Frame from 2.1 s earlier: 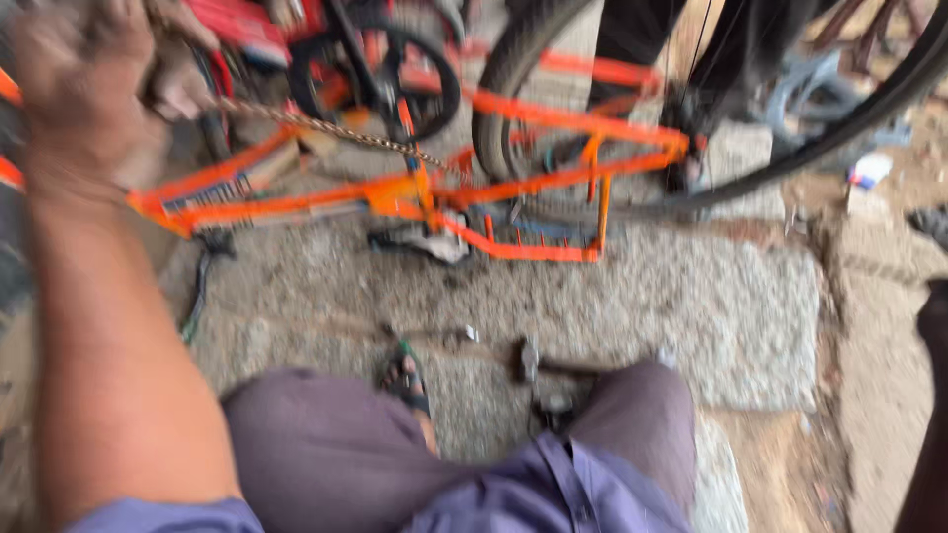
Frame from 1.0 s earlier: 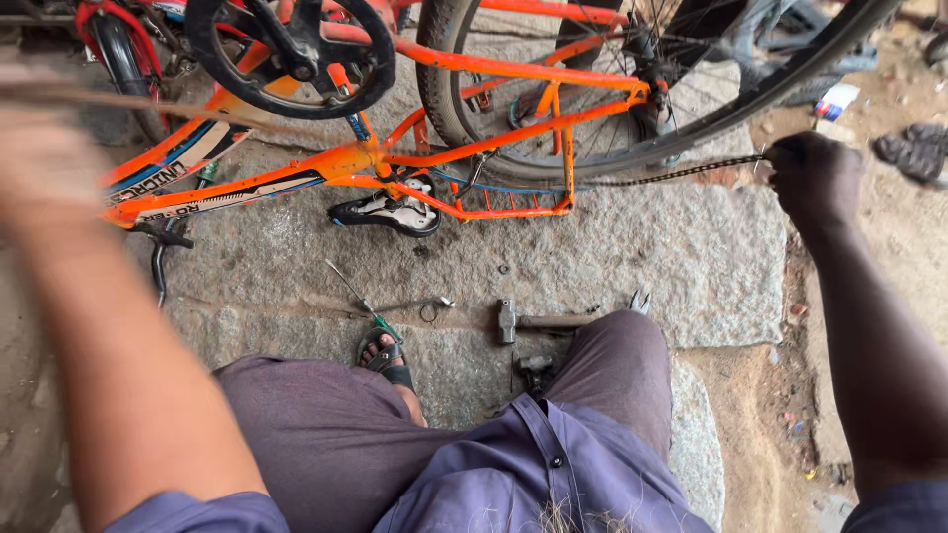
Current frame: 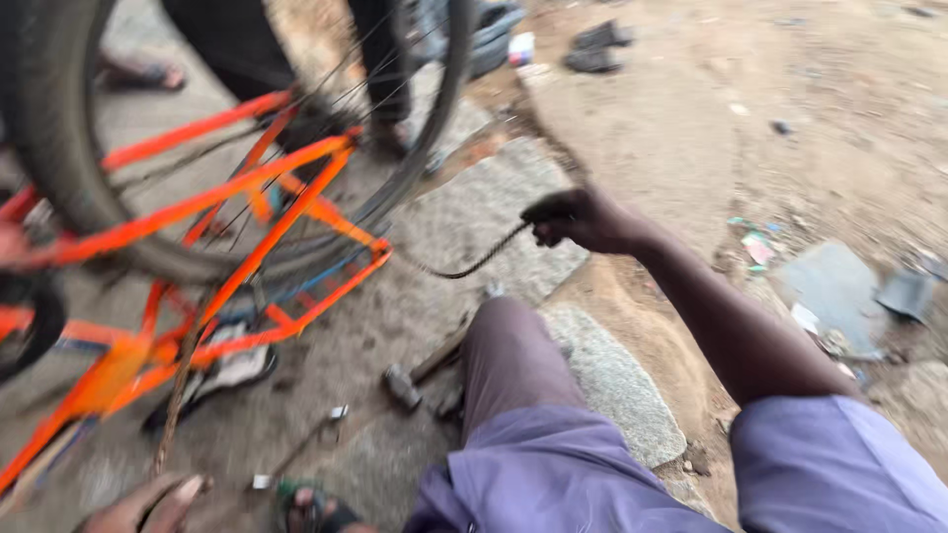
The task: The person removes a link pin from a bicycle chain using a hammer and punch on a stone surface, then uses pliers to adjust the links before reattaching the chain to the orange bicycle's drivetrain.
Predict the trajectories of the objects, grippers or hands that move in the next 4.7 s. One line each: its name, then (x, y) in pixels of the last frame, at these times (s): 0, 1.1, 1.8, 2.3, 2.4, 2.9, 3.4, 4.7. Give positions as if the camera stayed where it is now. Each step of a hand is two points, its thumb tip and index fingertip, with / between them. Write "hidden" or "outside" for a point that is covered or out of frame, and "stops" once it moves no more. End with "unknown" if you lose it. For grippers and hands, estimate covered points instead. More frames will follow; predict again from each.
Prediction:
rusty bicycle chain: (296, 274) (306, 417) (300, 414) (302, 417) (305, 414) (301, 413) (291, 418) (354, 458)
right hand: (543, 229)/(528, 220) (318, 420)/(308, 406) (319, 422)/(304, 406) (327, 417)/(305, 408) (343, 417)/(308, 402) (333, 415)/(305, 401) (315, 426)/(282, 411) (449, 454)/(447, 440)

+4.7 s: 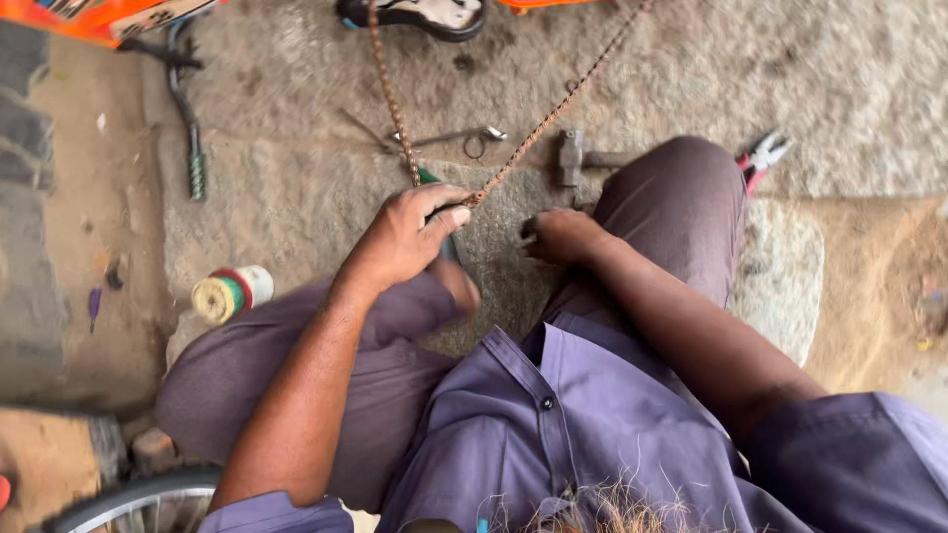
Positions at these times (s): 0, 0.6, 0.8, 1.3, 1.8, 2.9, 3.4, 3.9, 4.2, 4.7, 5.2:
rusty bicycle chain: (477, 197) (556, 117) (554, 115) (514, 48) (535, 66) (540, 83) (542, 105) (537, 101) (535, 100) (534, 100) (544, 98)
red-handled pliers: (758, 163) (758, 163) (758, 163) (688, 169) (549, 181) (533, 165) (522, 179) (542, 165) (544, 168) (546, 162) (539, 160)
left hand: (468, 218)/(465, 198) (548, 128)/(553, 122) (542, 121)/(551, 112) (506, 58)/(512, 56) (524, 71)/(519, 68) (516, 97)/(513, 87) (523, 110)/(521, 101) (523, 106)/(521, 97) (524, 105)/(522, 97) (522, 105)/(520, 96) (528, 99)/(528, 88)
right hand: (530, 251)/(535, 238) (646, 190)/(678, 177) (659, 177)/(719, 171) (642, 136)/(637, 147) (542, 179)/(539, 176) (525, 182)/(528, 186) (513, 202)/(509, 199) (539, 182)/(523, 176) (536, 190)/(527, 181) (540, 184)/(523, 168) (524, 179)/(516, 166)

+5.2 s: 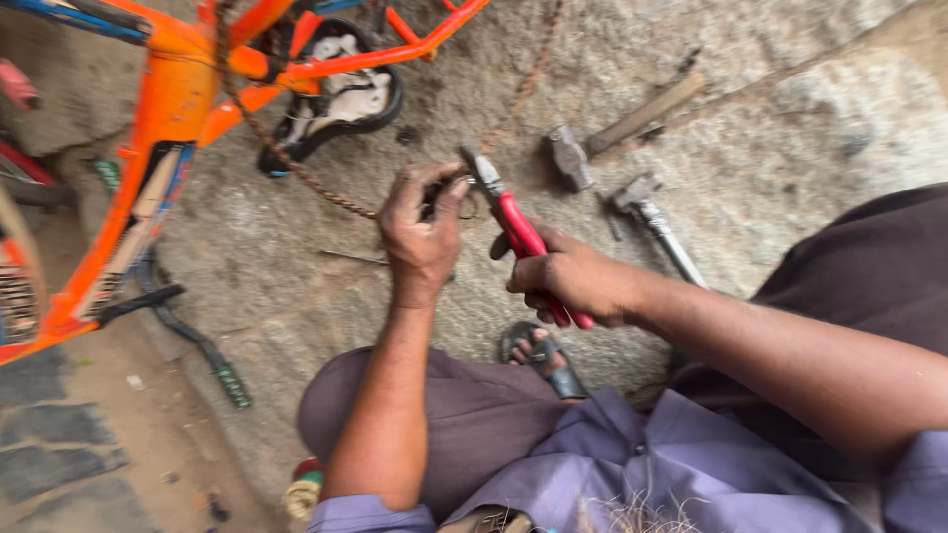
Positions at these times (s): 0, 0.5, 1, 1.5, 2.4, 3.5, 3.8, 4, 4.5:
rusty bicycle chain: (477, 166) (466, 166) (472, 165) (480, 176) (451, 162) (440, 160) (457, 166) (458, 164) (462, 147)
red-handled pliers: (514, 225) (512, 224) (523, 220) (521, 236) (562, 285) stops
wooden-handled hammer: (607, 138) (607, 138) (607, 138) (607, 138) (607, 138) (555, 163) (539, 152) (528, 149) (512, 164)
left hand: (460, 180)/(452, 166) (466, 180)/(452, 166) (471, 183)/(458, 173) (471, 189)/(456, 177) (442, 180)/(439, 164) (432, 172)/(432, 160) (442, 174)/(451, 168) (448, 170)/(453, 165) (451, 158)/(449, 147)
right hand: (511, 283)/(494, 252) (525, 280)/(502, 224) (515, 264)/(510, 237) (527, 295)/(506, 265) (553, 244)/(571, 219) (500, 185)/(508, 150) (497, 169)/(494, 135) (499, 174)/(506, 129) (474, 190)/(486, 142)

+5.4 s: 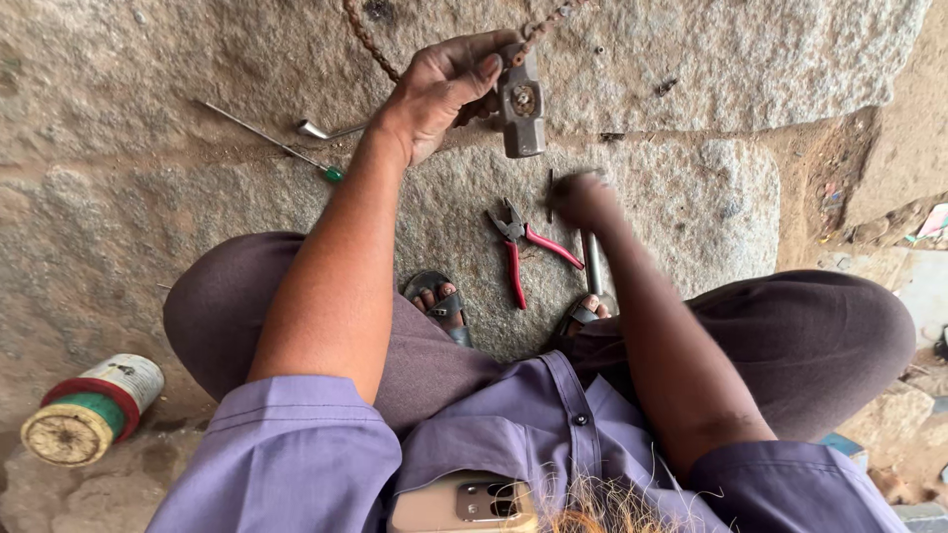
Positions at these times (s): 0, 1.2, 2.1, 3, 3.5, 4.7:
rusty bicycle chain: (518, 49) (511, 50) (523, 58) (528, 50) (519, 68) (531, 55)
red-handled pliers: (523, 246) (599, 92) (585, 70) (591, 81) (540, 103) (566, 139)
right hand: (542, 201)/(554, 201) (575, 136)/(585, 145) (579, 121)/(587, 147) (568, 131)/(578, 148) (564, 132)/(578, 159) (556, 185)/(549, 187)

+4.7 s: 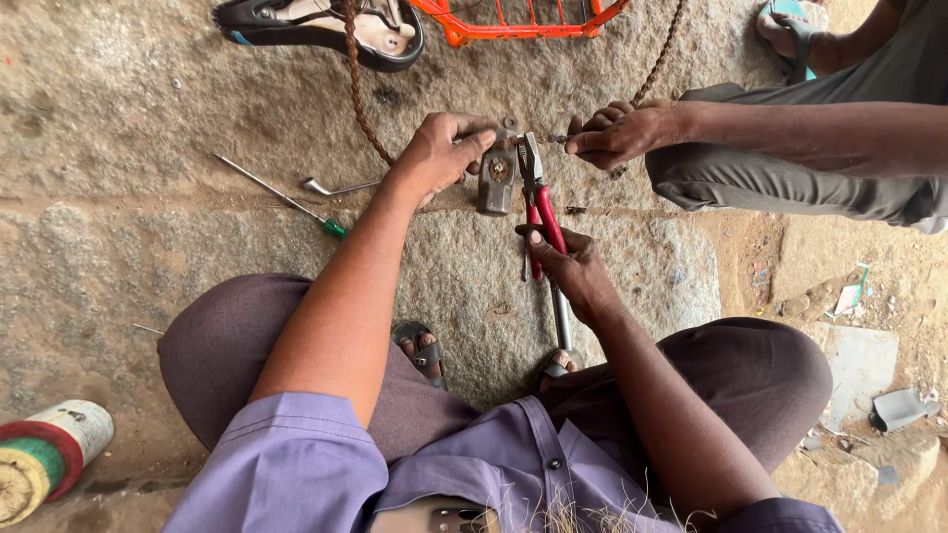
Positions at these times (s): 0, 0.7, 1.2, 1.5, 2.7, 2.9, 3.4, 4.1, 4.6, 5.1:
rusty bicycle chain: (511, 138) (511, 139) (514, 136) (506, 128) (508, 157) (513, 150) (506, 144) (508, 160) (491, 177) (485, 185)
red-handled pliers: (541, 204) (539, 188) (540, 188) (531, 182) (511, 283) (511, 283) (524, 288) (595, 198) (552, 213) (538, 220)
wooden-handled hammer: (498, 172) (491, 177) (490, 180) (488, 175) (490, 229) (502, 226) stops
left hand: (489, 141)/(491, 132) (497, 137)/(495, 133) (498, 141)/(506, 135) (514, 153)/(499, 128) (505, 167)/(497, 178) (499, 168)/(504, 164) (491, 162)/(496, 165) (488, 175)/(494, 166) (468, 195)/(470, 201) (460, 201)/(459, 192)
right hand: (530, 242)/(522, 244) (534, 221)/(533, 228) (524, 214)/(529, 227) (517, 205)/(522, 197) (505, 215)/(526, 197) (534, 225)/(546, 230) (509, 275)/(516, 288) (528, 226)/(538, 200) (507, 240)/(531, 224) (503, 247)/(519, 239)

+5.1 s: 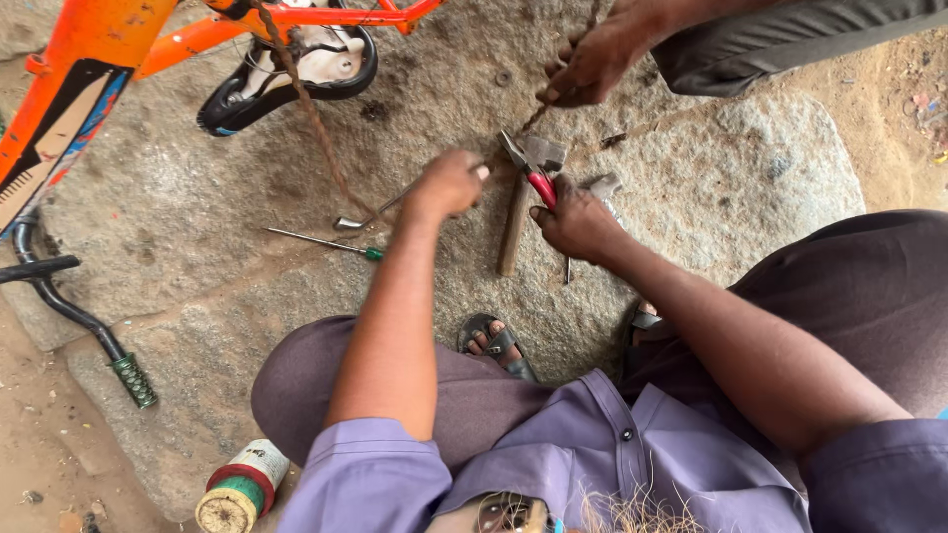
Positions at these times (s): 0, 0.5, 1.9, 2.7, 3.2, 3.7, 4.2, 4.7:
rusty bicycle chain: (498, 152) (505, 147) (512, 141) (505, 141) (514, 142) (515, 152) (515, 149) (504, 145)
red-handled pliers: (539, 182) (541, 209) (558, 240) (569, 234) stops
wooden-handled hammer: (520, 200) (520, 200) (520, 200) (518, 185) (521, 179) (514, 189) stops
steel-handled hammer: (607, 198) (607, 198) (607, 198) (607, 198) (607, 198) (617, 194) (596, 201) (502, 192)
left hand: (475, 181)/(476, 170) (487, 165)/(488, 166) (509, 160)/(508, 143) (492, 148)/(492, 146) (486, 170)/(492, 154) (480, 170)/(485, 157) (485, 164)/(476, 148) (482, 154)/(484, 153)
right hand: (535, 211)/(555, 193) (537, 233)/(560, 202) (528, 205)/(537, 210) (513, 209)/(534, 206) (507, 208)/(541, 206) (592, 188)/(643, 182) (589, 208)/(623, 196) (522, 191)/(534, 161)

